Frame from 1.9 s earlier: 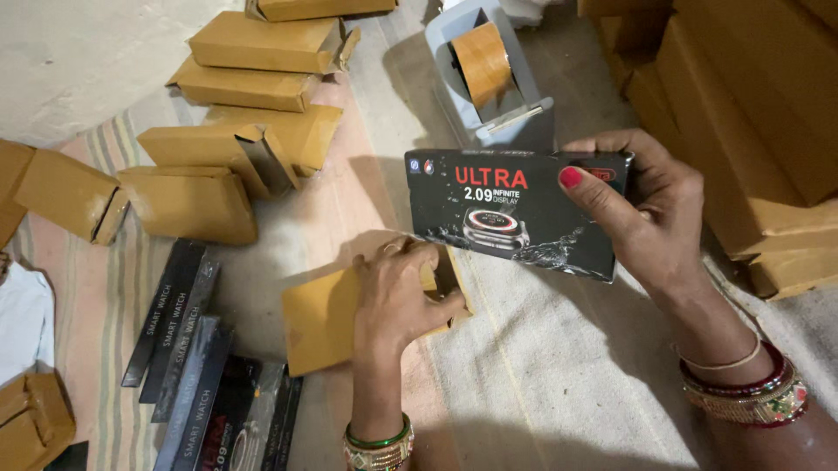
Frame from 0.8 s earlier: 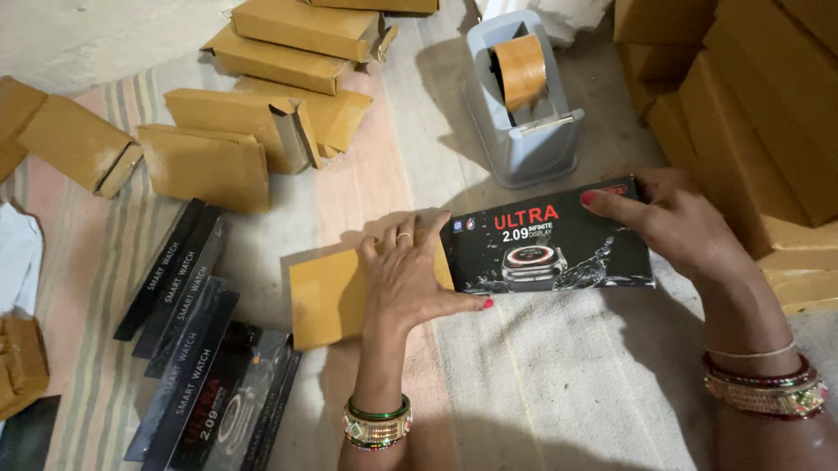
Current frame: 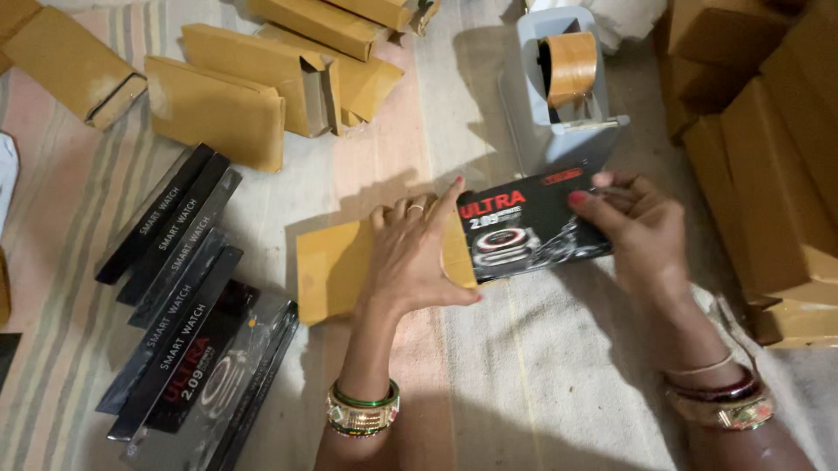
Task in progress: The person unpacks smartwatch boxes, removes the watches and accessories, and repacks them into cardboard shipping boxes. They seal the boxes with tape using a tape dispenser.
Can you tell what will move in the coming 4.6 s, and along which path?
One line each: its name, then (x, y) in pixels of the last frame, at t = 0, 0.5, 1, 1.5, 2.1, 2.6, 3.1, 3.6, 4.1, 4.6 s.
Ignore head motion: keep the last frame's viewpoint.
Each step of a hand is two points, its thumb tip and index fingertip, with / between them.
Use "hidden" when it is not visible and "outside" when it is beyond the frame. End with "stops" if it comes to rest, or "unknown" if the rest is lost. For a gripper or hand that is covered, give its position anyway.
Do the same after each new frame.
black Ultra smartwatch box: (511, 228) (492, 238) (510, 236) hidden hidden hidden hidden hidden hidden hidden
flat yellow-brown cardboard box: (384, 263) (402, 266) (415, 265) (408, 272) (395, 283) (390, 286) (388, 289) (379, 282) (406, 255) (408, 260)
left hand: (475, 306)/(456, 176) (499, 302)/(465, 163) (514, 300)/(476, 163) (511, 303)/(470, 169) (485, 261)/(466, 206) (458, 250)/(434, 228) (463, 244)/(447, 222) (449, 218)/(429, 209) (507, 277)/(484, 198) (494, 273)/(482, 201)
right hand: (581, 197)/(591, 181) (510, 246)/(510, 224) (524, 243)/(512, 241) (513, 250)/(512, 240) (507, 251)/(491, 223) (496, 258)/(490, 221) (490, 264)/(495, 264) (482, 289)/(471, 264) (493, 243)/(486, 229) (595, 112)/(632, 96)

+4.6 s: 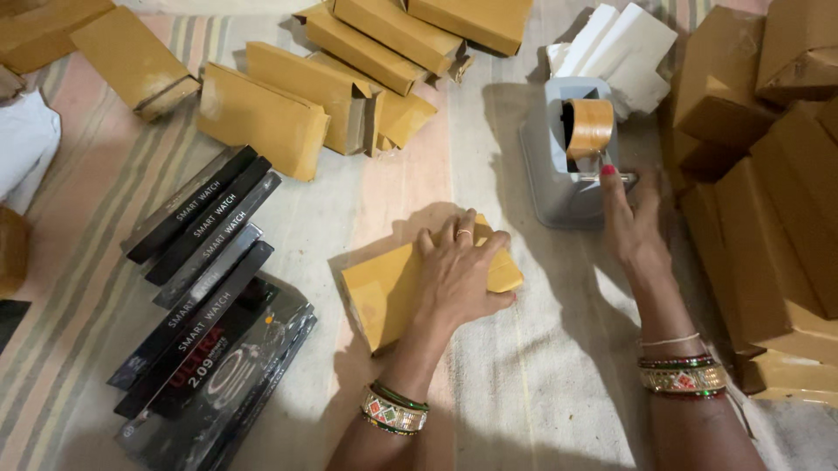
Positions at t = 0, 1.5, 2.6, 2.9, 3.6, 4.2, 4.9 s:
flat yellow-brown cardboard box: (429, 281) (414, 241) (428, 273) (426, 266) (430, 261) (443, 250) (467, 265)
left hand: (509, 303)/(505, 237) (494, 238)/(443, 192) (480, 258)/(477, 190) (477, 250)/(438, 163) (476, 260)/(438, 166) (439, 281)/(415, 226) (381, 201)/(375, 202)
right hand: (609, 175)/(639, 167) (616, 218)/(627, 215) (492, 225)/(577, 164) (519, 211)/(550, 199) (499, 211)/(499, 188) (526, 209)/(505, 191) (527, 221)/(505, 204)

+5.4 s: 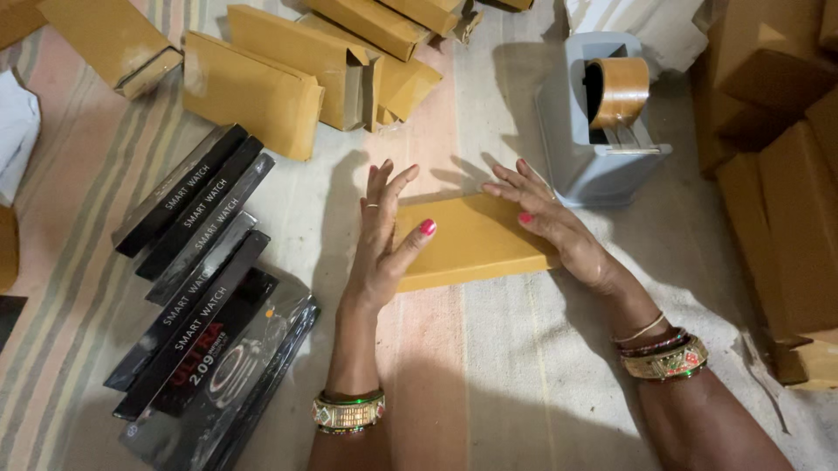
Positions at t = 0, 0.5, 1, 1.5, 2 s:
flat yellow-brown cardboard box: (471, 241) (464, 243) (465, 242) (464, 244) (464, 165)
left hand: (431, 224)/(415, 170) (407, 200)/(396, 158) (453, 217)/(414, 172) (383, 230)/(372, 245) (357, 205)/(357, 197)
right hand: (520, 217)/(486, 187) (473, 232)/(490, 171) (448, 247)/(450, 193) (532, 198)/(544, 189) (566, 161)/(569, 149)

